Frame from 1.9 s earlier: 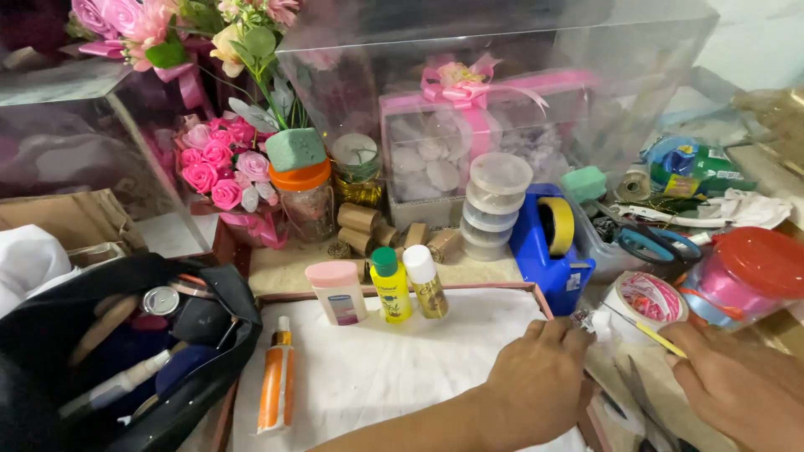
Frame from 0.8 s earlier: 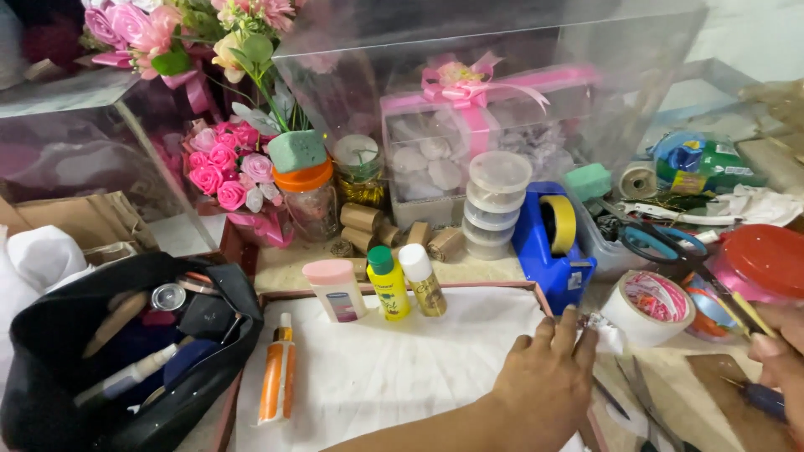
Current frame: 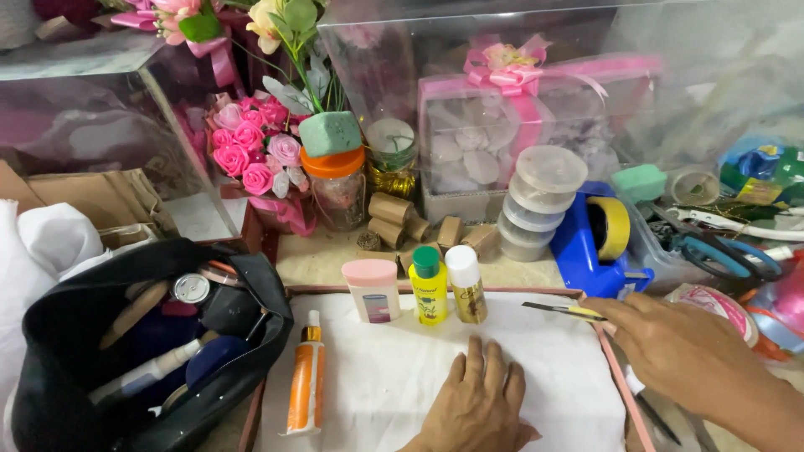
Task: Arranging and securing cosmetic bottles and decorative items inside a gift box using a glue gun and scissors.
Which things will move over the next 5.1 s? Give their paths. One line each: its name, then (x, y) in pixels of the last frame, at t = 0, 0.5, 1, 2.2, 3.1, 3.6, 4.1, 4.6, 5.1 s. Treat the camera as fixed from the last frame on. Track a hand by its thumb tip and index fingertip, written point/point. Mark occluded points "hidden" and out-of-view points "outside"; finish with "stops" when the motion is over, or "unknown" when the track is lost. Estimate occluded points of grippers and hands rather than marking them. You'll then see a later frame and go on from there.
yellow utility knife: (580, 313) (568, 314) (606, 286) (538, 255) (521, 261) stops
left hand: (534, 433)/(511, 362) (539, 424)/(512, 354) (340, 343)/(348, 355) (337, 299)/(345, 294) (352, 330)/(320, 325) (461, 394)/(435, 347) (502, 404)/(483, 361) (486, 369)/(481, 370) (500, 383)/(496, 378)
right hand: (613, 333)/(584, 301) (599, 334)/(576, 298) (603, 303)/(589, 294) (531, 275)/(528, 263) (524, 283)/(519, 262) stops

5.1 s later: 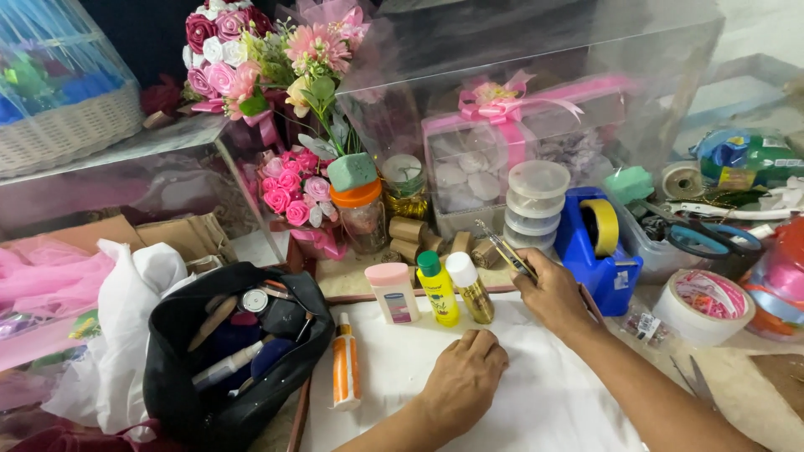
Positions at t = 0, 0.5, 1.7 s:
yellow utility knife: (511, 256) (562, 235) (638, 286)
left hand: (503, 361)/(501, 359) (539, 389)/(524, 346) (559, 364)/(547, 308)
right hand: (517, 275)/(510, 258) (554, 247)/(555, 236) (612, 289)/(606, 274)

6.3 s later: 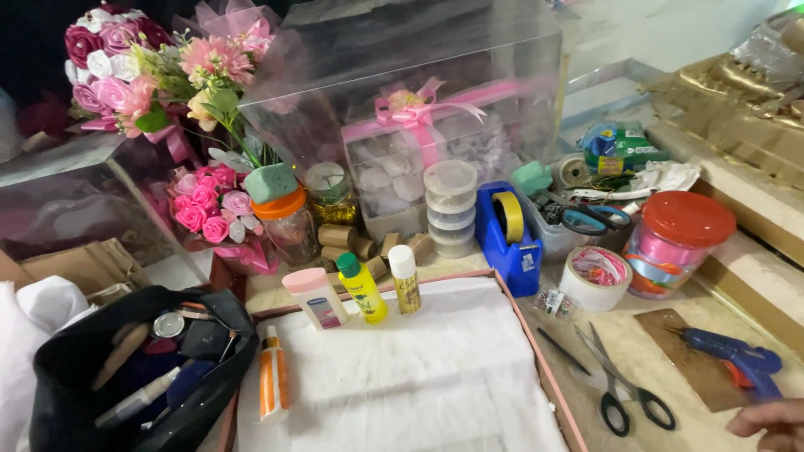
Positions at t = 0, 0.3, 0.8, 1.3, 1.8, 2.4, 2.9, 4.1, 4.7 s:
yellow utility knife: hidden (627, 376) (517, 296) (491, 285) (480, 283) (476, 282) (471, 283) (483, 282) (482, 283)

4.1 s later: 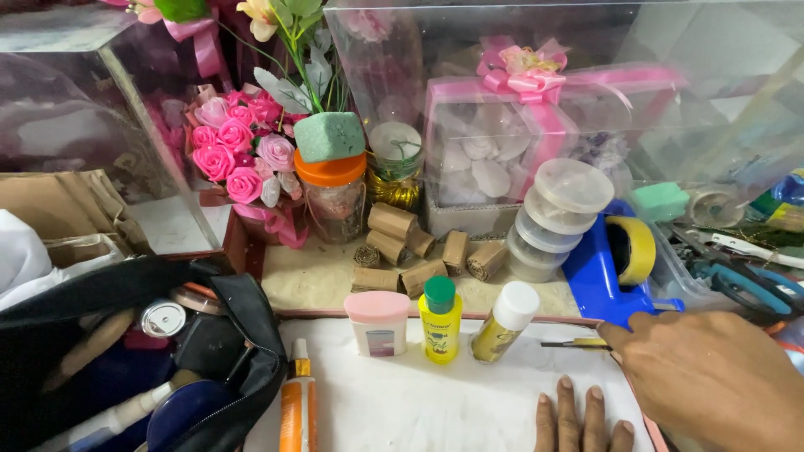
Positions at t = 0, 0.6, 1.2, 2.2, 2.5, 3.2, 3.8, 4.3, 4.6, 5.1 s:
yellow utility knife: (593, 343) (591, 343) (586, 342) (594, 355) (594, 361) (596, 354) (594, 369) stops
left hand: (621, 420)/(621, 424) (623, 421)/(621, 419) (623, 422)/(620, 420) (625, 422)/(622, 418) (625, 422)/(620, 418) (623, 433)/(620, 424) (629, 437)/(623, 427) (626, 436)/(624, 425) (625, 439)/(622, 425) (623, 432)/(622, 427)
right hand: (649, 358)/(624, 341) (652, 363)/(627, 345) (644, 367)/(614, 333) (639, 364)/(620, 350) (633, 366)/(632, 374) (648, 370)/(625, 347) (645, 384)/(622, 364) (653, 383)/(625, 365) (640, 374)/(622, 362) (657, 379)/(624, 360)

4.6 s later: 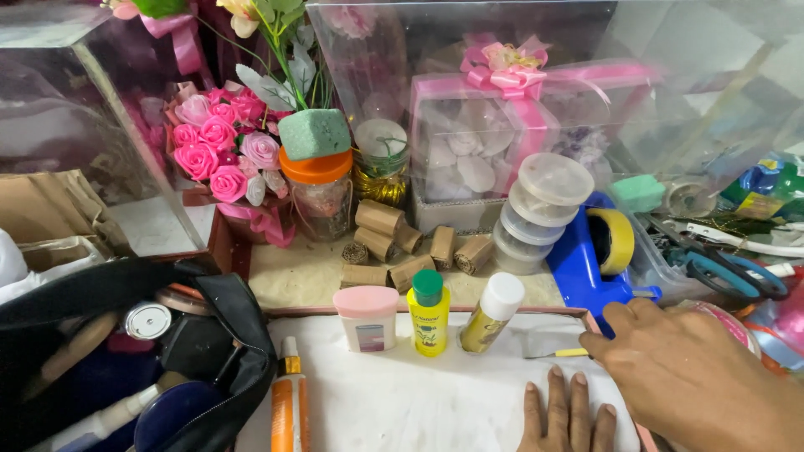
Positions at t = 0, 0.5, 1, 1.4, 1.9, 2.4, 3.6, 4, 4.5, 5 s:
yellow utility knife: (575, 352) (575, 355) (580, 351) (586, 343) (567, 343) (555, 344) (577, 332) (556, 333) (551, 329) (545, 322)
left hand: (608, 421)/(605, 408) (607, 415)/(605, 410) (606, 422)/(605, 409) (607, 417)/(604, 410) (605, 417)/(604, 406) (608, 413)/(601, 389) (607, 418)/(604, 408) stops
right hand: (621, 358)/(604, 347) (637, 362)/(606, 346) (630, 357)/(598, 336) (636, 351)/(600, 331) (619, 349)/(596, 339) (602, 364)/(581, 346) (622, 343)/(618, 335) (596, 330)/(563, 323) (602, 324)/(558, 321) (587, 314)/(539, 312)

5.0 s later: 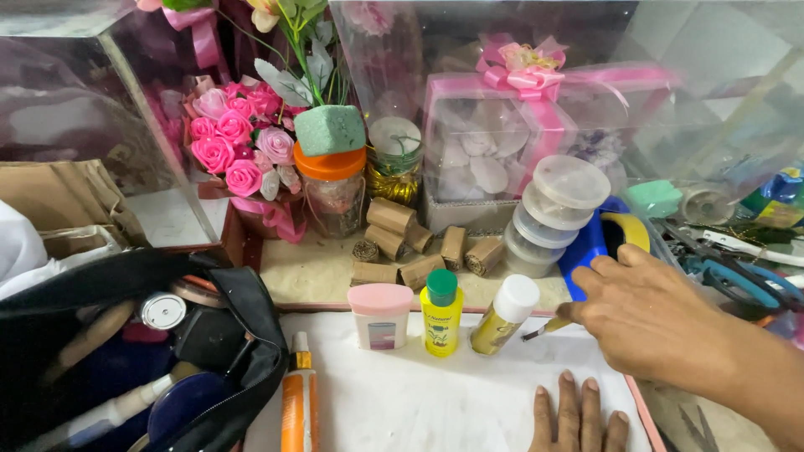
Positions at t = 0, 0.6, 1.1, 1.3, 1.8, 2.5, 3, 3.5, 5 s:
yellow utility knife: (559, 323) (559, 331) (559, 331) (555, 326) (560, 323) (568, 326) (579, 324) (586, 323) (570, 324)
right hand: (603, 316)/(553, 312) (606, 326)/(554, 323) (600, 327)/(562, 327) (597, 325)/(562, 319) (605, 324)/(580, 323) (628, 325)/(592, 325) (617, 333)/(595, 324) (614, 327)/(612, 319) (621, 333)/(601, 327)

